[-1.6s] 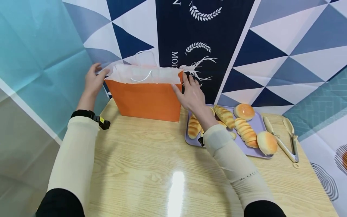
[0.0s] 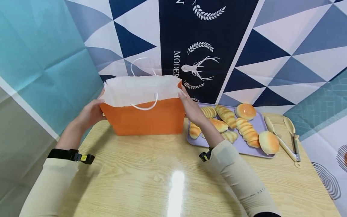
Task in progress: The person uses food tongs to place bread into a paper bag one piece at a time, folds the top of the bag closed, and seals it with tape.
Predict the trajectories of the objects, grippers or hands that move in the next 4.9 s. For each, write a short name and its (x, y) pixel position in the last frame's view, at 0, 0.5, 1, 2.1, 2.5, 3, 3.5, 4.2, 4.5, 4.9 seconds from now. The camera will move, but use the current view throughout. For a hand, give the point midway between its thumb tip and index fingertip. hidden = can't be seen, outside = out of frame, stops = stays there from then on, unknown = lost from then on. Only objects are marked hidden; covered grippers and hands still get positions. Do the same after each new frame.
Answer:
orange paper bag: (145, 110) (146, 120) (147, 122) stops
left hand: (111, 92) (108, 102) (107, 106) (110, 104) stops
right hand: (186, 87) (190, 94) (193, 97) (200, 97) (234, 104) (282, 119) (301, 130) (294, 141) (292, 144) (293, 145)

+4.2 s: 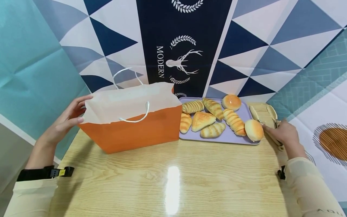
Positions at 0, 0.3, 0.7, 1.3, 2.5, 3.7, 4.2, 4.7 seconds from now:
cream and steel food tongs: (269, 124) (270, 124) (270, 124) (275, 125) (292, 128) (277, 145) (279, 146) (285, 146)
right hand: (278, 128) (276, 131) (277, 131) (283, 129) (291, 137) (283, 157) (285, 156) (288, 154)

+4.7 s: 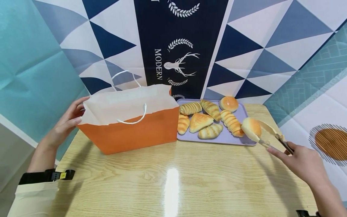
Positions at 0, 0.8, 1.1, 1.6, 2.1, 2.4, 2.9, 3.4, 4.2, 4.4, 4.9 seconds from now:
cream and steel food tongs: (271, 140) (261, 119) (251, 111) (218, 101) (195, 93) (187, 92) (181, 95) (185, 95) (214, 98) (223, 99) (244, 104)
round pale golden bun: (252, 128) (236, 105) (226, 98) (193, 90) (168, 84) (160, 84) (156, 89) hidden hidden hidden hidden
right hand: (283, 154) (273, 133) (261, 123) (231, 113) (210, 107) (201, 105) (197, 108) (199, 107) (225, 109) (234, 112) (254, 116)

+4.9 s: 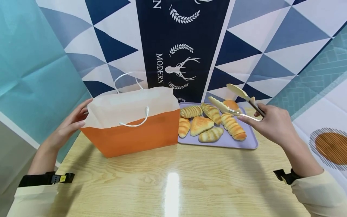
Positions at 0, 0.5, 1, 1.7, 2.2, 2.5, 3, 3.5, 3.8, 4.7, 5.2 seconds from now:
cream and steel food tongs: (244, 107) (251, 110) (250, 112) (245, 113) (244, 114) (244, 114) (244, 113) (245, 110) (242, 106) (222, 97) (213, 94)
round glossy sesame bun: (230, 107) (230, 107) (230, 107) (230, 108) (230, 108) (230, 108) (230, 108) (231, 104) (227, 100) (201, 90) (188, 85)
right hand: (253, 119) (261, 122) (258, 122) (253, 122) (252, 121) (251, 121) (252, 121) (254, 118) (252, 115) (235, 109) (224, 105)

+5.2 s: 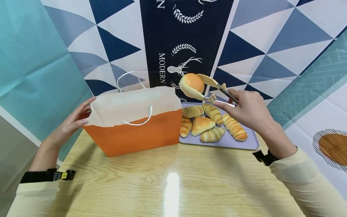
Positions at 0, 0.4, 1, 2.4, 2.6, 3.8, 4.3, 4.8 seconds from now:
cream and steel food tongs: (216, 93) (203, 93) (185, 96) (166, 100) (177, 96) (218, 110) (214, 118) (210, 121)
round glossy sesame bun: (192, 84) (176, 84) (156, 88) hidden hidden hidden hidden hidden
right hand: (227, 105) (215, 106) (200, 108) (181, 109) (192, 108) (228, 118) (225, 124) (222, 125)

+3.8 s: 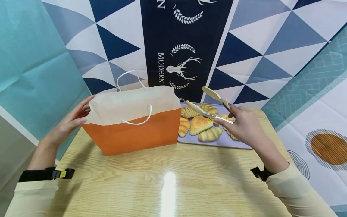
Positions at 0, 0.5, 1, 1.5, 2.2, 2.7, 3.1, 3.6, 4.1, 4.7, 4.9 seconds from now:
cream and steel food tongs: (217, 110) (212, 118) (208, 121) (204, 118) (199, 113) (198, 113) (198, 113) (198, 112) (200, 110) (207, 92) (206, 87)
ridged yellow bread roll: (190, 112) (190, 112) (190, 112) (190, 112) (190, 112) (188, 110) (189, 110) (188, 109) (188, 104) (186, 85) (182, 79)
right hand: (226, 118) (223, 124) (220, 124) (216, 122) (212, 116) (210, 118) (210, 118) (211, 118) (211, 115) (220, 99) (220, 94)

